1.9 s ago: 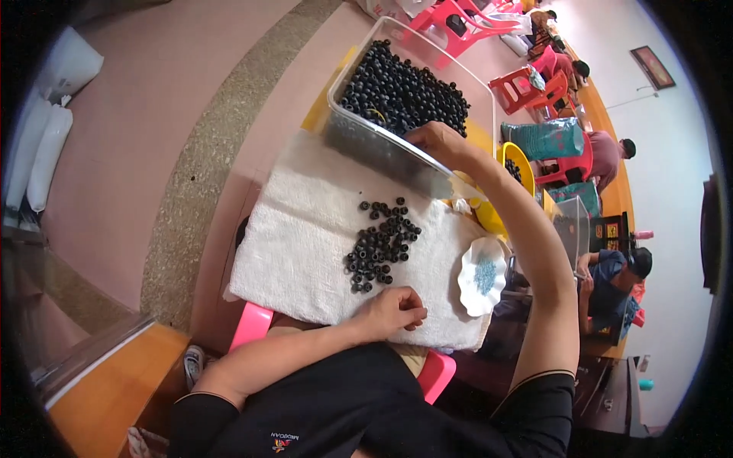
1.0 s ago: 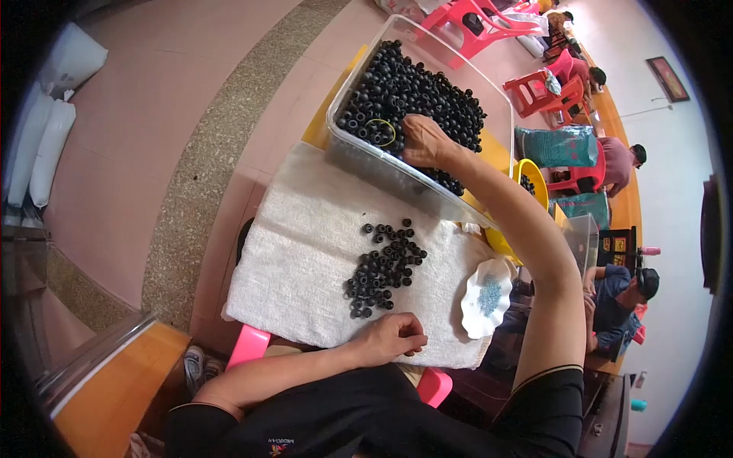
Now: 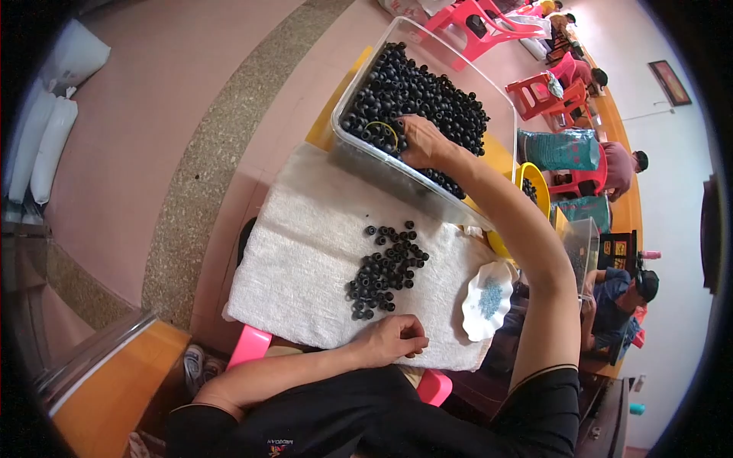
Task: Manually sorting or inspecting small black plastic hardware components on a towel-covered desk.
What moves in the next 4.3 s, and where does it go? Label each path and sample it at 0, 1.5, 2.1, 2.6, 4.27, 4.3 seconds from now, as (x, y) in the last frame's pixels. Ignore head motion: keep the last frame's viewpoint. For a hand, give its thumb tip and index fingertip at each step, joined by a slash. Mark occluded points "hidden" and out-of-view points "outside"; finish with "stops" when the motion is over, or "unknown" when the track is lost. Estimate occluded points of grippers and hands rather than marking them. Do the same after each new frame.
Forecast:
larger handful of black plastic beads: hidden (417, 129) (445, 128) (453, 271) (379, 287) (379, 288)
left hand: (426, 341)/(420, 342) (428, 337)/(421, 337) (428, 328)/(427, 328) (401, 272)/(427, 287) (391, 264)/(418, 276) (392, 265)/(419, 277)
right hand: (400, 150)/(402, 139) (415, 140)/(413, 133) (436, 144)/(434, 140) (434, 292)/(436, 284) (383, 308)/(381, 298) (383, 307)/(382, 298)

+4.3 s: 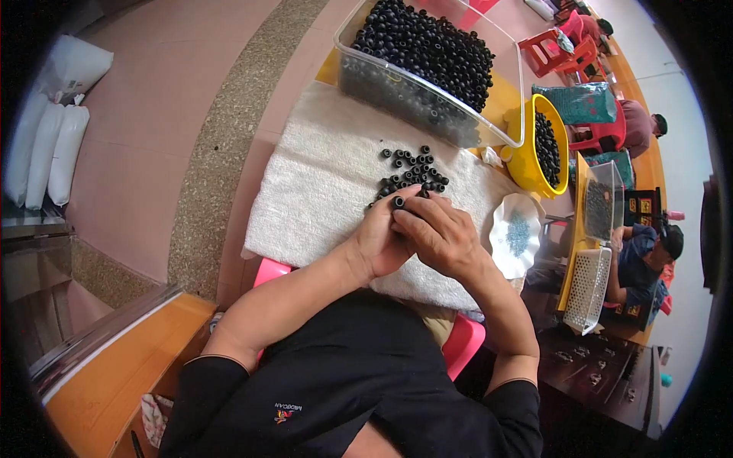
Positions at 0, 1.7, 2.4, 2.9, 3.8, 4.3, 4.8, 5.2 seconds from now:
larger handful of black plastic beads: (400, 208) (401, 224) (410, 220) (407, 223) (405, 236) (405, 237) (416, 229) (413, 224)
left hand: (411, 185)/(440, 197) (408, 190)/(429, 195) (415, 188)/(436, 199) (415, 192)/(437, 205) (416, 197)/(433, 208) (422, 197)/(437, 208) (418, 196)/(438, 211) (415, 190)/(439, 202)
right hand: (405, 230)/(402, 215) (401, 228)/(400, 204) (417, 237)/(416, 218) (422, 233)/(420, 219) (409, 231)/(415, 218) (405, 229)/(416, 221) (499, 101)/(502, 105) (469, 179)/(475, 172)

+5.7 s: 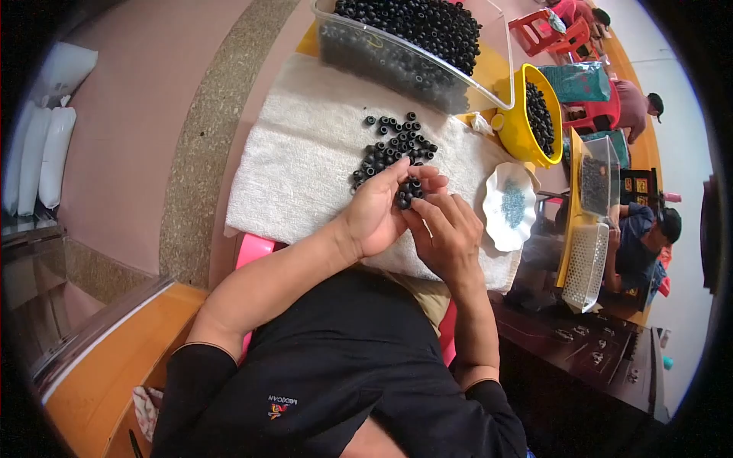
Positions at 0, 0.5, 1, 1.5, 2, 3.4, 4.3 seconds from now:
larger handful of black plastic beads: (408, 192) (407, 196) (407, 198) (406, 204) stops
thin white stick: (428, 180) (430, 226) (427, 182) hidden hidden hidden hidden
left hand: (401, 158)/(435, 171) (404, 163)/(437, 175) (405, 166)/(432, 177) (413, 171)/(432, 183) (416, 179)/(438, 189) stops
right hand: (411, 215)/(418, 205) (416, 213)/(422, 200) (435, 199)/(439, 187) (414, 57)/(404, 57) (394, 62)/(391, 58) (383, 65)/(388, 57) (427, 50)/(420, 38)

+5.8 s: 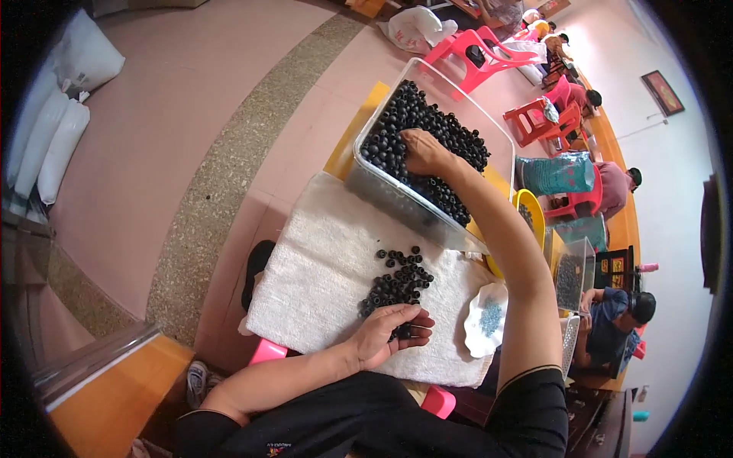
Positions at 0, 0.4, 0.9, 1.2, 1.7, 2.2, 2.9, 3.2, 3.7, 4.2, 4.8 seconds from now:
small handful of black plastic beads: hidden hidden hidden hidden hidden hidden hidden hidden hidden (454, 144) (470, 147)
right hand: (410, 161)/(406, 146) (410, 158)/(409, 146) (410, 159)/(406, 148) (411, 158)/(407, 148) (417, 154)/(414, 147) (478, 153)/(474, 142) (461, 165)/(457, 157) (455, 162)/(452, 153) (450, 164)/(454, 155) (455, 156)/(448, 146) (458, 154)/(456, 148)

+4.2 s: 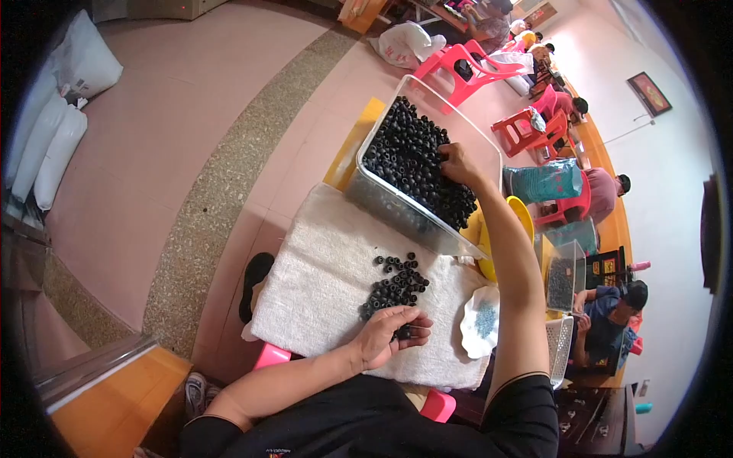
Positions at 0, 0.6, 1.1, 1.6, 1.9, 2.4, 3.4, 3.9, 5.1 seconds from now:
small handful of black plastic beads: (443, 155) (459, 157) (461, 166) (462, 172) (496, 201) (445, 314) (431, 322) stops
thin white stick: hidden hidden hidden hidden hidden hidden (416, 323) (418, 321) (430, 315)
left hand: (415, 308)/(426, 318) (414, 307)/(425, 316) (414, 306)/(424, 315) (413, 308)/(423, 318) (409, 304)/(419, 311) (409, 304)/(420, 310) (409, 304)/(419, 309) (408, 304)/(419, 307) (436, 318)/(431, 315)
right hand: (445, 166)/(438, 157) (448, 163)/(446, 158) (451, 168)/(448, 162) (461, 164)/(453, 160) (494, 195)/(482, 186) (439, 321)/(434, 311) (426, 330)/(427, 315) (436, 336)/(444, 322) (430, 365)/(437, 362)

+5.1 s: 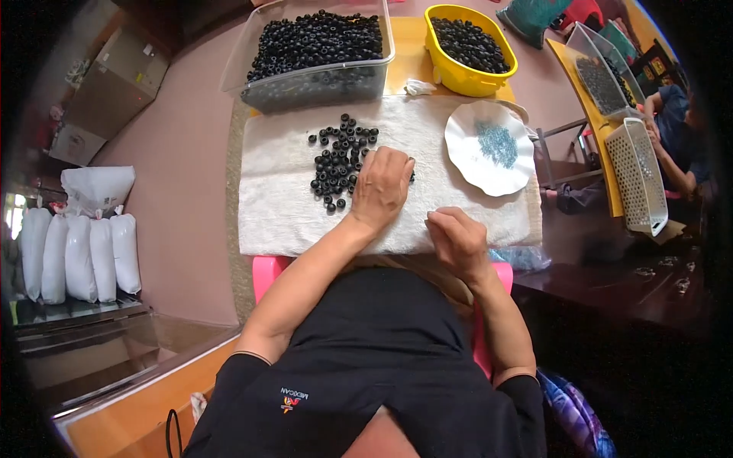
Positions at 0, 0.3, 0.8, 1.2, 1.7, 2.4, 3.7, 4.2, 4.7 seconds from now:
left hand: (413, 165)/(404, 164) (410, 164)/(404, 157) (394, 178)/(387, 160) (388, 207)/(374, 176) (378, 205)/(371, 187) (374, 199)/(373, 182) (374, 200)/(369, 188) (374, 200)/(372, 189) (372, 200)/(370, 180)
right hand: (435, 224)/(435, 216) (438, 223)/(439, 215) (436, 220)/(436, 212) (434, 217)/(434, 209) (415, 204)/(412, 188) (412, 200)/(414, 193) (402, 205)/(404, 193) (402, 199)/(409, 190) (397, 198)/(394, 188)

